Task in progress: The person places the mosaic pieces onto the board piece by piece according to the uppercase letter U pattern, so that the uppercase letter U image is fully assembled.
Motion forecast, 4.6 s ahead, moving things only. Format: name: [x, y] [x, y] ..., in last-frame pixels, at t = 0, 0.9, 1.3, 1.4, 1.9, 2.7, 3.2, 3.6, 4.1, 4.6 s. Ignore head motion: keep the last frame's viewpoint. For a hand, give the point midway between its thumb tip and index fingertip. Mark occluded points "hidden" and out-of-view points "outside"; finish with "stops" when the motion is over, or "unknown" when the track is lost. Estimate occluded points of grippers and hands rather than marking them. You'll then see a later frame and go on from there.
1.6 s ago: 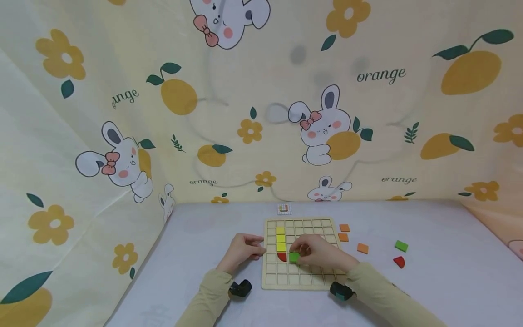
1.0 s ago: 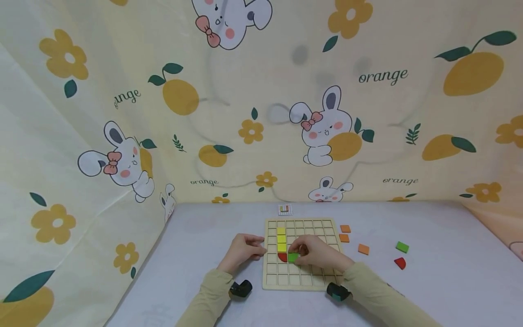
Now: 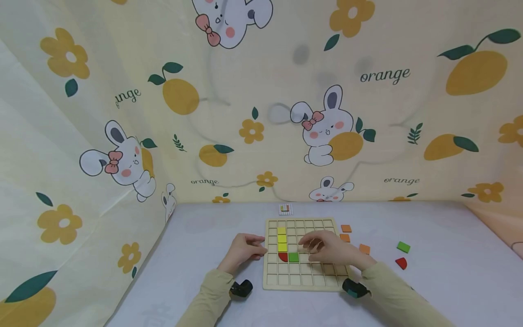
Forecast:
green square tile: [404, 247] [404, 247] [404, 247] [404, 247] [403, 246] [403, 248] [388, 241] [359, 239] [326, 249] [310, 257]
right hand: [309, 251] [387, 240] [405, 241] [407, 242] [405, 246] [404, 248] [388, 241] [361, 238] [330, 248] [313, 256]

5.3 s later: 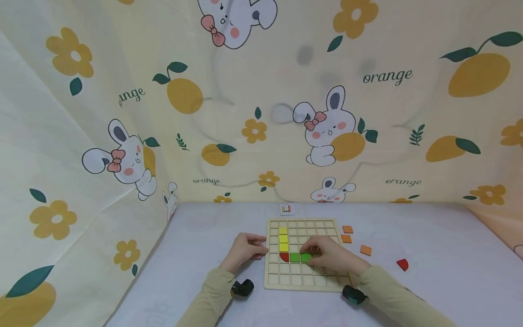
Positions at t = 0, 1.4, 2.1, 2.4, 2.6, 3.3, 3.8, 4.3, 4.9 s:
right hand: [308, 257] [328, 251] [381, 257] [394, 258] [399, 260] [405, 264] [405, 265] [408, 264] [403, 260]

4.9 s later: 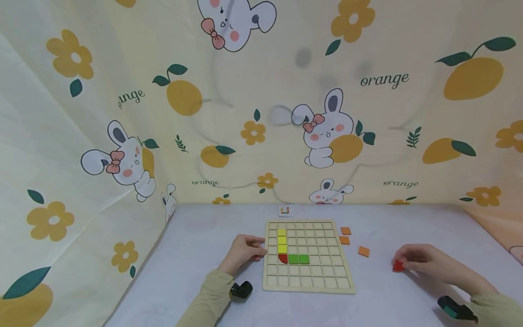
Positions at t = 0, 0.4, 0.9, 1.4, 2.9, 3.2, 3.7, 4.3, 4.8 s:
red quarter-circle tile: [398, 266] [374, 255] [341, 253] [318, 258] stops
right hand: [400, 261] [377, 252] [346, 249] [324, 253] [319, 257] [318, 257] [315, 258] [317, 256] [319, 256]

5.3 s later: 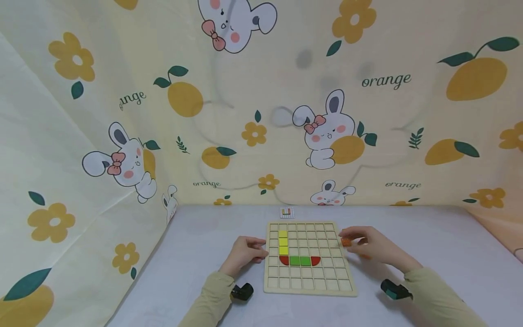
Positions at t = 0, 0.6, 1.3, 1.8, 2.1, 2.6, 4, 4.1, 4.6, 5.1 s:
orange square tile: [366, 253] [366, 253] [366, 253] [364, 250] [354, 243] [336, 243] [314, 252] stops
right hand: [346, 241] [366, 248] [369, 254] [366, 250] [358, 243] [340, 242] [319, 250] stops

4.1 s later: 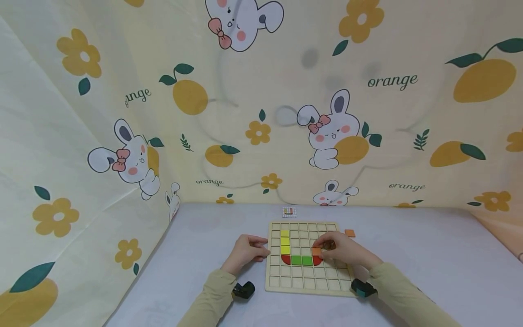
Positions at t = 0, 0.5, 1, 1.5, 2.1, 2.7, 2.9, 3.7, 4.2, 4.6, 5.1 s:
orange square tile: [348, 243] [348, 243] [348, 243] [348, 243] [348, 243] [349, 243] [348, 243] [346, 238] [321, 239] [314, 241] [315, 242]
right hand: [321, 250] [321, 249] [322, 246] [343, 233] [351, 238] [352, 243] [352, 243] [347, 237] [325, 238] [318, 239] [319, 240]

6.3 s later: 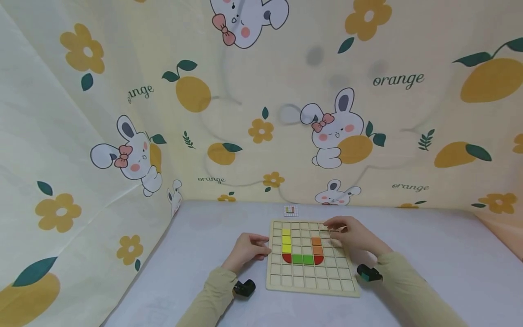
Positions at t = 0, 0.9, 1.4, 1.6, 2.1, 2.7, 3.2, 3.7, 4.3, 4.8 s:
orange square tile: hidden [351, 232] [352, 233] [350, 232] [329, 228] [317, 232] stops
right hand: [332, 230] [352, 230] [354, 232] [350, 230] [332, 227] [319, 230] [319, 231] [321, 231] [321, 230] [329, 229]

